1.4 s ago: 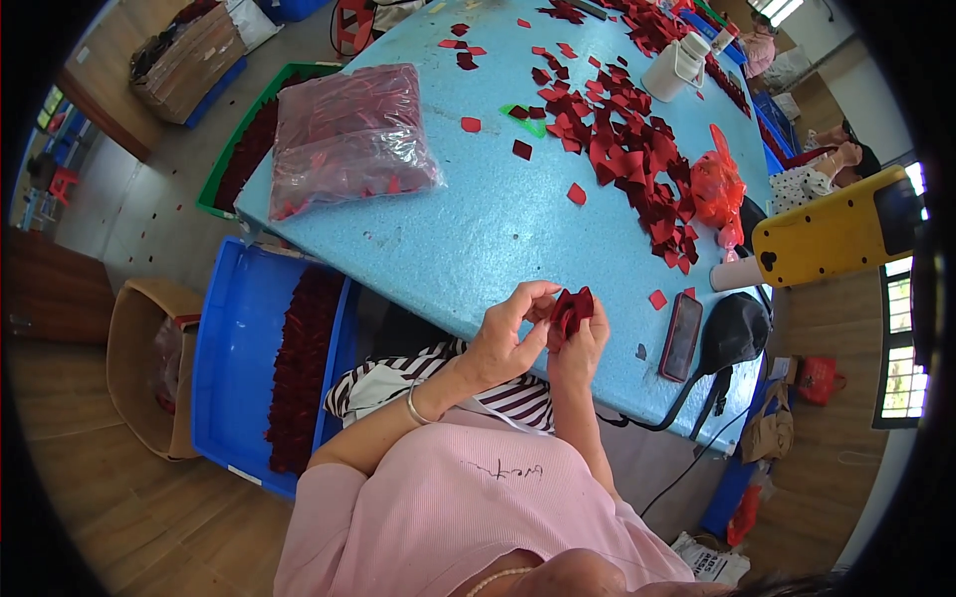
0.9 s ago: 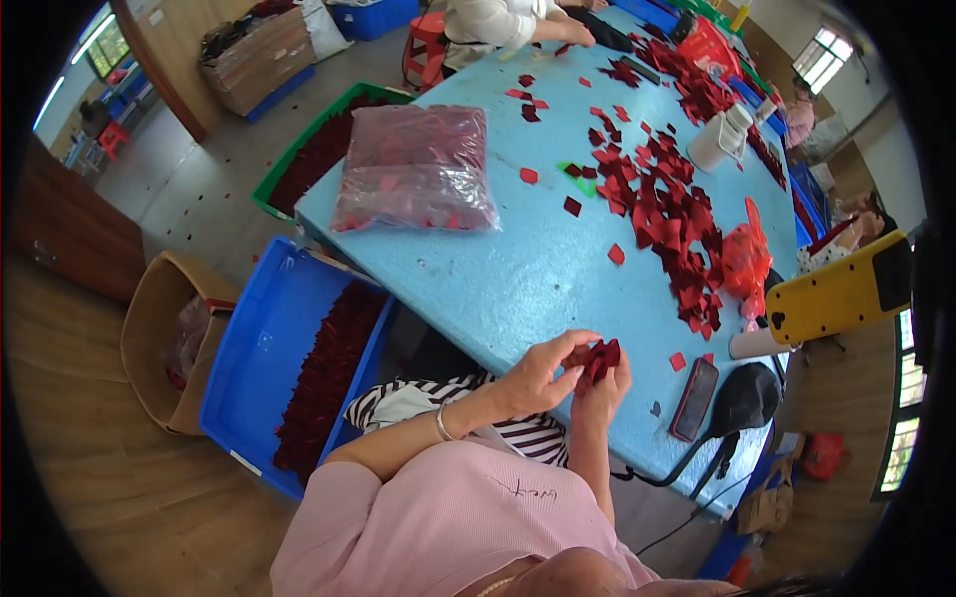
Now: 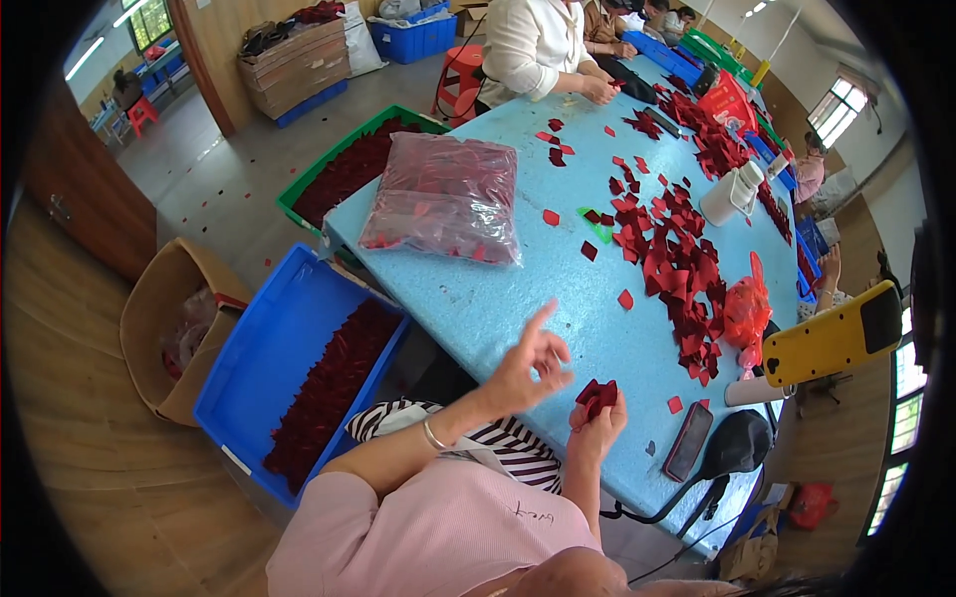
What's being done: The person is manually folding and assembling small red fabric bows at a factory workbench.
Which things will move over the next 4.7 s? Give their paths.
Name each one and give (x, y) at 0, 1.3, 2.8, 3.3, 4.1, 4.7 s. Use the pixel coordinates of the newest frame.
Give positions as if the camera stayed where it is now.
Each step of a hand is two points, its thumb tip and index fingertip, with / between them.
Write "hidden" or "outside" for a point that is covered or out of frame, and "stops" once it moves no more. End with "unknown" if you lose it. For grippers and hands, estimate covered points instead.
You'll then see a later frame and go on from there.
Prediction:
dark red fabric bow: (597, 397) (700, 423) (624, 389) (621, 379) (678, 393) (682, 414)
left hand: (569, 375)/(552, 303) (706, 379)/(689, 347) (600, 367)/(610, 370) (605, 391)/(604, 389) (668, 402)/(668, 388) (675, 414)/(673, 411)
right hand: (603, 397)/(602, 393) (706, 426)/(707, 414) (638, 389)/(635, 386) (629, 382)/(626, 379) (678, 393)/(676, 381) (683, 412)/(680, 407)

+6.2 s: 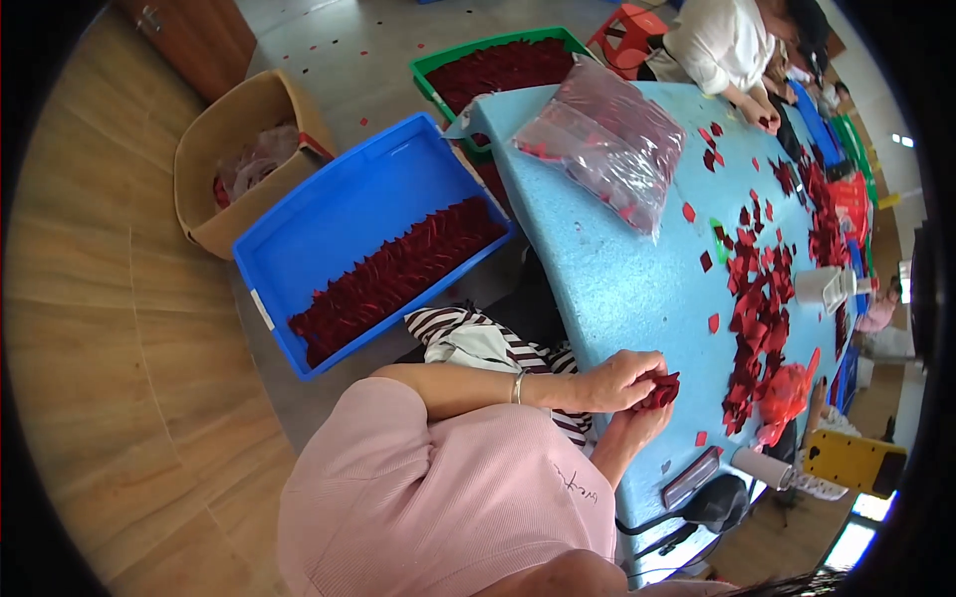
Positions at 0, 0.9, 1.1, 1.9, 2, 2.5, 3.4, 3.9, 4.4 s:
dark red fabric bow: (657, 391) (701, 369) (693, 398) (603, 358) (627, 337) (737, 348) (764, 399) (771, 388) (794, 414)
left hand: (651, 386)/(658, 381) (694, 362)/(729, 362) (693, 387)/(721, 385) (594, 335)/(614, 334) (615, 318)/(638, 310) (731, 338)/(738, 337) (770, 386)/(771, 383) (765, 377)/(773, 372) (788, 402)/(796, 397)
right hand: (663, 387)/(659, 378) (701, 373)/(709, 358) (697, 398)/(706, 384) (615, 374)/(626, 358) (633, 357)/(647, 344) (728, 365)/(719, 362) (746, 401)/(746, 395) (774, 425)/(779, 424) (796, 428)/(810, 419)

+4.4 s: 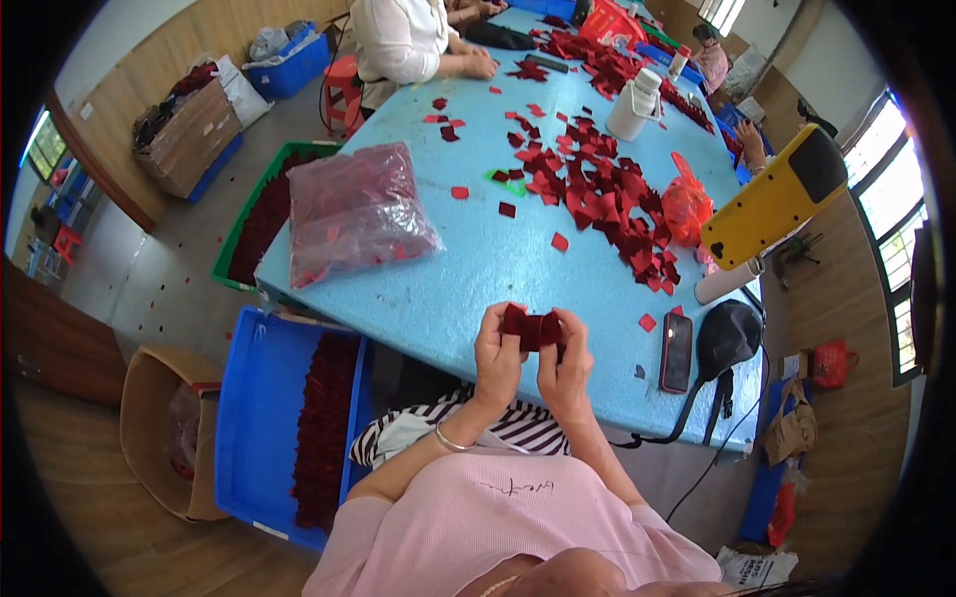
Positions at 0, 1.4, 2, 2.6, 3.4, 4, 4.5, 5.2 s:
dark red fabric bow: (530, 328) (572, 345) (577, 341) (578, 338) (574, 337) (433, 252) (561, 298) (575, 309)
left hand: (514, 324)/(520, 310) (563, 331)/(578, 332) (565, 330)/(579, 331) (567, 322)/(579, 326) (570, 325)/(579, 329) (424, 244)/(408, 209) (550, 282)/(563, 285) (565, 293)/(579, 302)
right hand: (552, 335)/(559, 311) (594, 358)/(596, 314) (595, 346)/(591, 321) (597, 343)/(592, 326) (590, 339)/(588, 320) (461, 240)/(447, 210) (580, 296)/(575, 289) (591, 307)/(589, 300)

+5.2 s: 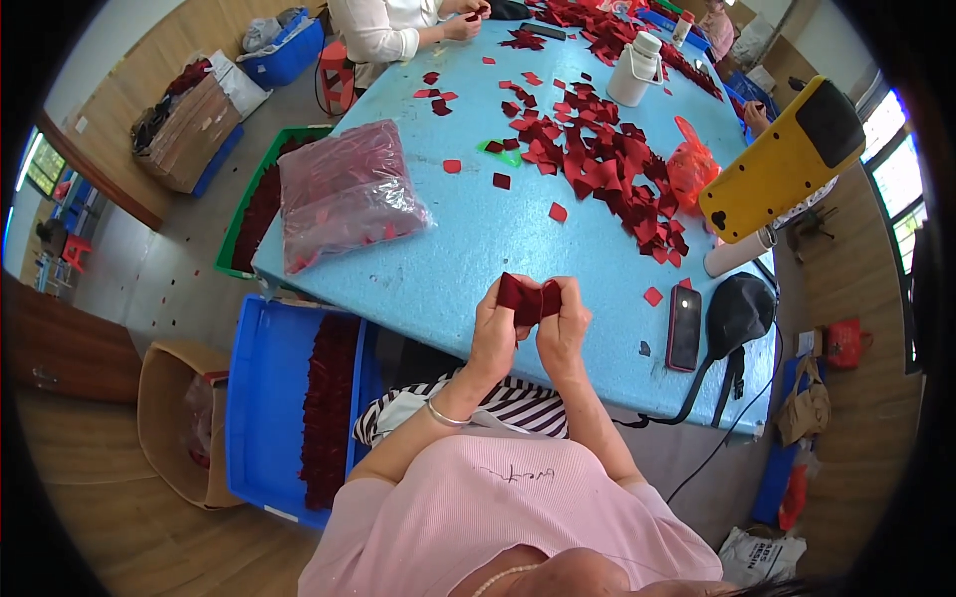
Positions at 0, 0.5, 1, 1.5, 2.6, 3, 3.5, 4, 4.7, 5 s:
dark red fabric bow: (529, 300) (509, 302) (505, 307) (498, 303) (508, 304) (519, 310) (505, 312) (471, 327) (487, 296) (488, 299)
left hand: (514, 282)/(533, 292) (493, 285)/(507, 292) (487, 292)/(504, 301) (481, 286)/(497, 294) (496, 288)/(509, 296) (498, 293)/(514, 303) (488, 300)/(498, 300) (455, 308)/(465, 323) (469, 284)/(476, 292) (469, 284)/(478, 292)
right hand: (552, 297)/(548, 289) (534, 297)/(530, 291) (533, 299)/(528, 290) (525, 301)/(522, 290) (532, 300)/(524, 287) (545, 306)/(541, 296) (523, 300)/(520, 301) (495, 313)/(490, 320) (507, 291)/(505, 291) (510, 295)/(506, 292)

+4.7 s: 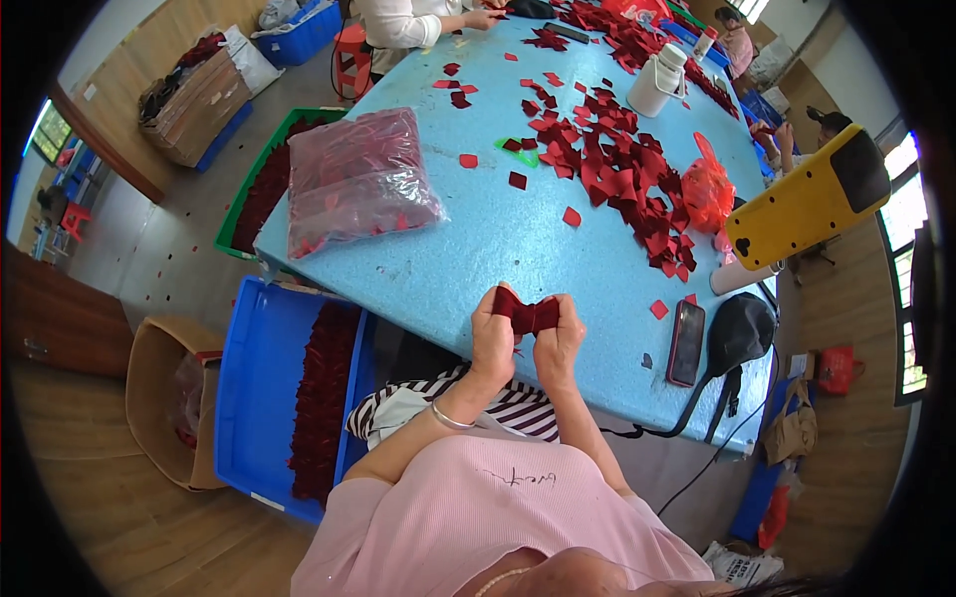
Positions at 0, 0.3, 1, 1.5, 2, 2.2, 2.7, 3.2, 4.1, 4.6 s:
dark red fabric bow: (526, 313) (527, 317) (538, 320) (543, 315) (561, 312) (563, 314) (560, 317) (575, 342) stops
left hand: (509, 300)/(516, 309) (508, 300)/(519, 309) (515, 295)/(531, 310) (523, 292)/(538, 304) (550, 288)/(558, 304) (547, 289)/(562, 301) (540, 287)/(553, 308) (552, 304)/(568, 335) stops
right hand: (547, 310)/(544, 309) (550, 315)/(546, 310) (559, 315)/(554, 313) (565, 312)/(561, 309) (579, 307)/(577, 301) (583, 308)/(584, 308) (584, 316)/(582, 313) (597, 336)/(592, 337) stops

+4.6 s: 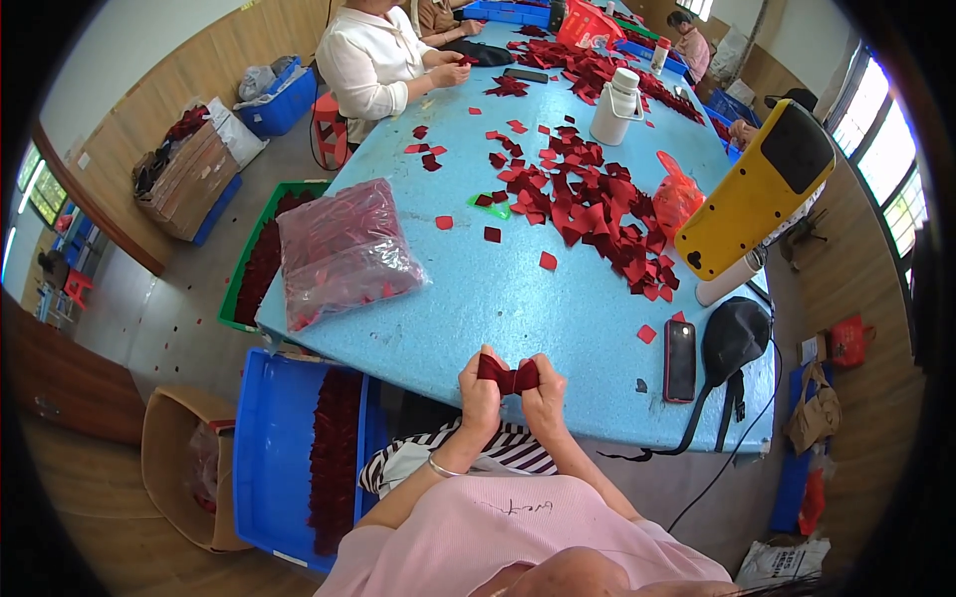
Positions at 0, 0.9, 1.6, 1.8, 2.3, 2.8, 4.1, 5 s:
dark red fabric bow: (508, 378) (522, 371) (525, 372) (531, 382) (499, 353) (500, 354) (502, 385) (520, 379)
left hand: (483, 349)/(502, 370) (492, 344)/(511, 363) (495, 345)/(515, 366) (500, 351)/(520, 371) (478, 329)/(492, 344) (479, 330)/(489, 348) (484, 404)/(487, 375) (524, 390)/(517, 379)
right hand: (528, 369)/(526, 372) (544, 366)/(540, 365) (545, 363)/(542, 366) (548, 370)/(547, 374) (515, 345)/(513, 351) (517, 346)/(514, 349) (520, 370)/(518, 372) (534, 375)/(535, 371)

